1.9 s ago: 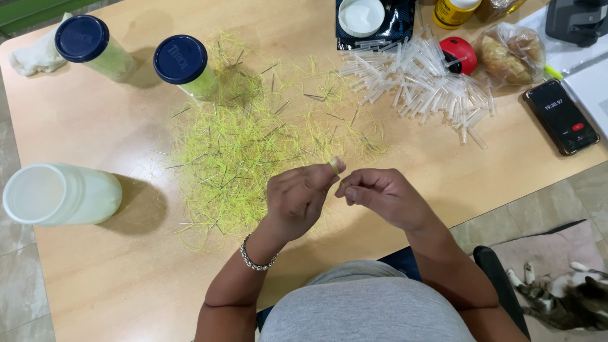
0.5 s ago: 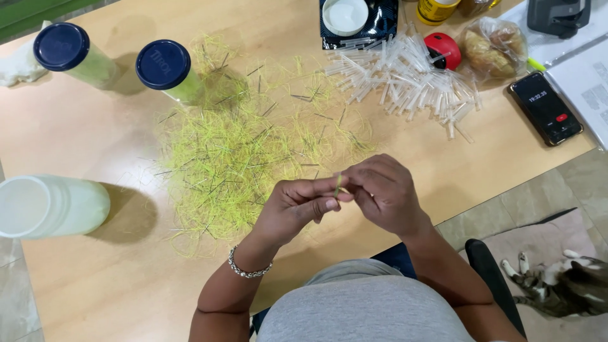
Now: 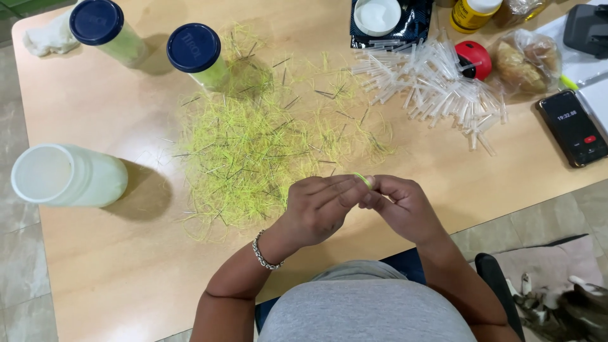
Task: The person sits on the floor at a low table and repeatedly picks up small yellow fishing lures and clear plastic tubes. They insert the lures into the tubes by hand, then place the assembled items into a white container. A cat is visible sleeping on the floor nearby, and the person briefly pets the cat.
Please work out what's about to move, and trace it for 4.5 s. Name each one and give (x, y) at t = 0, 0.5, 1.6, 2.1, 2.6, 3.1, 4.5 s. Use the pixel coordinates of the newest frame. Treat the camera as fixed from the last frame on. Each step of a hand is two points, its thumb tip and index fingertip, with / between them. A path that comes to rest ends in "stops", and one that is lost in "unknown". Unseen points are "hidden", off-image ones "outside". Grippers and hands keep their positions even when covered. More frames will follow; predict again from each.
yellow thread lure with metal needle: (362, 180) (351, 151) (357, 172) (355, 179) (350, 189) (359, 176) (424, 156)
left hand: (353, 189)/(371, 184) (349, 168)/(354, 163) (351, 181)/(355, 172) (353, 188)/(355, 166) (349, 192)/(348, 166) (355, 180)/(356, 172) (420, 158)/(420, 158)
right hand: (362, 193)/(359, 200) (446, 179)/(434, 192) (368, 174)/(367, 175) (359, 187)/(362, 171) (356, 188)/(357, 189) (366, 174)/(364, 175) (432, 152)/(430, 150)

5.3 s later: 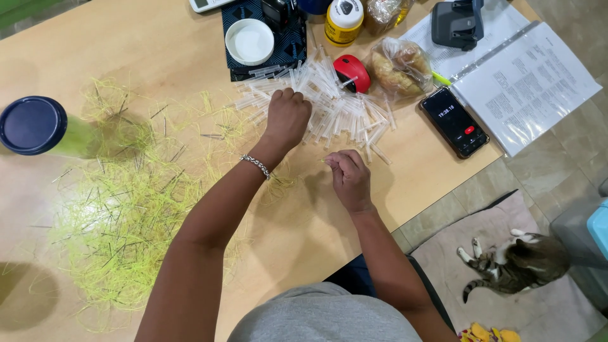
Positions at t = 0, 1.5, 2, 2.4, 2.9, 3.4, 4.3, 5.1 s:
yellow thread lure with metal needle: (324, 161) (233, 243) (232, 245) (222, 253) (210, 260) (218, 270) (208, 275) (205, 269)
clear plastic tube: hidden (211, 236) (218, 242) (209, 249) (194, 260) (209, 272) (199, 277) (196, 272)
left hand: (302, 114)/(302, 112) (223, 241)/(219, 230) (233, 246)/(228, 236) (230, 251)/(223, 240) (223, 261)/(218, 248) (210, 275)/(216, 261) (207, 276)/(210, 266) (205, 274)/(206, 262)
right hand: (329, 158)/(328, 161) (247, 243)/(249, 238) (240, 248)/(244, 243) (229, 254)/(234, 252) (212, 267)/(206, 261) (216, 272)/(211, 256) (217, 272)/(214, 273) (216, 267)/(216, 266)

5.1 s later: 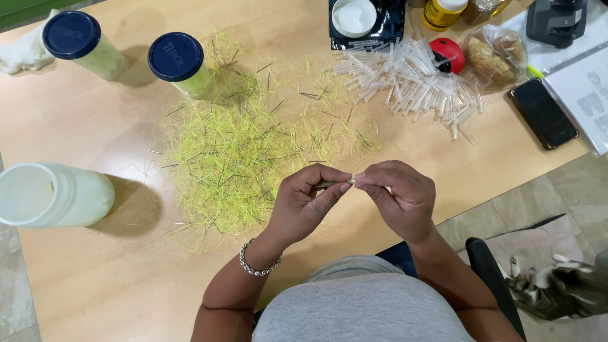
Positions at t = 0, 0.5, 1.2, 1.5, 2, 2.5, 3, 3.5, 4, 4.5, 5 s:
yellow thread lure with metal needle: (346, 182) (351, 180) (335, 181) (241, 190) (36, 208) (19, 185) hidden hidden hidden hidden hidden
clear plastic tube: (336, 183) (340, 183) (326, 186) (236, 193) (37, 209) (19, 185) hidden hidden hidden hidden hidden
yellow thread lure with metal needle: hidden hidden hidden hidden hidden hidden hidden hidden (285, 161) (315, 177) (319, 177)
left hand: (344, 187)/(346, 177) (349, 185)/(351, 176) (329, 192)/(333, 183) (289, 188)/(290, 180) (39, 218)/(47, 194) (23, 172)/(26, 183) (82, 156)/(70, 148) (266, 165)/(256, 153) (280, 166)/(281, 161) (305, 186)/(282, 145) (254, 150)/(256, 150)
right hand: (357, 180)/(359, 179) (356, 182)/(360, 179) (347, 172)/(353, 170) (345, 172)/(349, 165) (362, 164)/(363, 159) (360, 167)/(359, 162) (354, 172)/(352, 167) (309, 180)/(309, 177) (287, 162)/(286, 152) (319, 156)/(314, 156) (565, 126)/(573, 123)

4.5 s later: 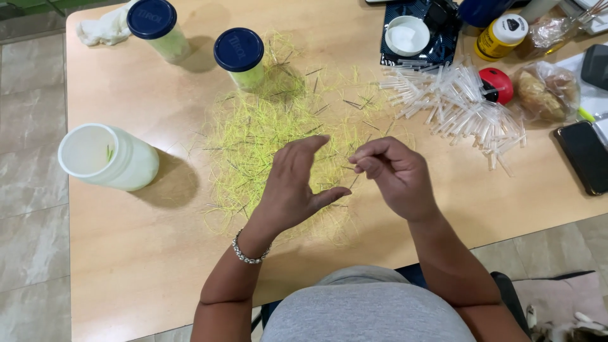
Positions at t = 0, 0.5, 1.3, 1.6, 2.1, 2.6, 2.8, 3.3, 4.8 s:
yellow thread lure with metal needle: (355, 178) (351, 182) hidden hidden (363, 188) (356, 189) (361, 193) (402, 199) (392, 160)
left hand: (344, 185)/(329, 143) (297, 145)/(298, 145) unknown
right hand: (363, 158)/(358, 158) outside (331, 234)/(307, 228) (387, 175)/(385, 166) (489, 151)/(498, 146) (534, 154)/(540, 151) (468, 172)/(465, 159) (416, 187)/(416, 187) (471, 225)/(476, 238)

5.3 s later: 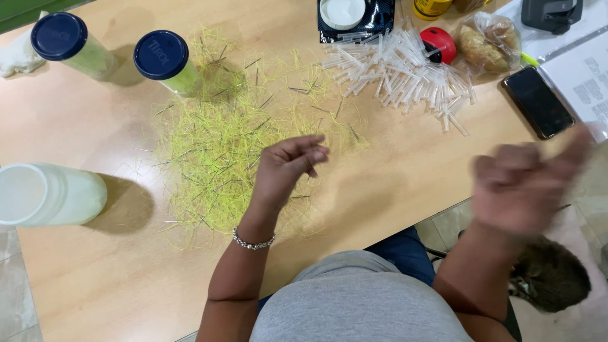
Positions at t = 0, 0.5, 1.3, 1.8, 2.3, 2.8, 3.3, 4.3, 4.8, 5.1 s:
yellow thread lure with metal needle: (322, 144) (349, 183) (339, 163) (319, 133) (350, 184) (335, 172) (352, 172) (381, 204) (384, 213) (376, 194)
left hand: (321, 155)/(322, 141) (348, 197)/(356, 176) (340, 177)/(341, 156) (320, 149)/(322, 131) (348, 200)/(357, 178) (338, 183)/(336, 155) (340, 183)/(363, 175) (374, 218)/(382, 201) (375, 227)/(384, 212) (373, 211)/(380, 188)
right hand: (520, 182)/(554, 151) (357, 168)/(350, 162) (356, 191)/(342, 203) (590, 229)/outside (360, 172)/(352, 169) (347, 191)/(340, 193) (391, 212)/(381, 223) (400, 199)/(387, 193) (399, 203)/(397, 201) (392, 193)/(391, 192)

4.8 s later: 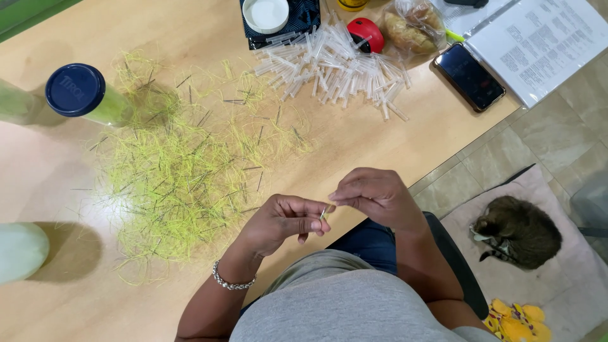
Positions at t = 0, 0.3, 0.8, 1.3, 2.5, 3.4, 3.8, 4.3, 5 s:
yellow thread lure with metal needle: (324, 212) (313, 194) (318, 193) (312, 202) (310, 189) (324, 195) (328, 184) (370, 150) (407, 137)
left hand: (320, 226)/(329, 209) (315, 211)/(318, 186) (310, 203)/(323, 194) (311, 214)/(315, 196) (308, 200)/(321, 191) (326, 203)/(327, 194) (327, 187)/(327, 187) (368, 150)/(368, 151) (392, 98)/(387, 100)
right hand: (333, 201)/(330, 199) (326, 191)/(324, 190) (348, 205)/(347, 209) (322, 195)/(309, 192) (322, 197)/(319, 197) (328, 195)/(325, 195) (332, 187)/(329, 177) (375, 154)/(372, 147) (408, 138)/(407, 138)

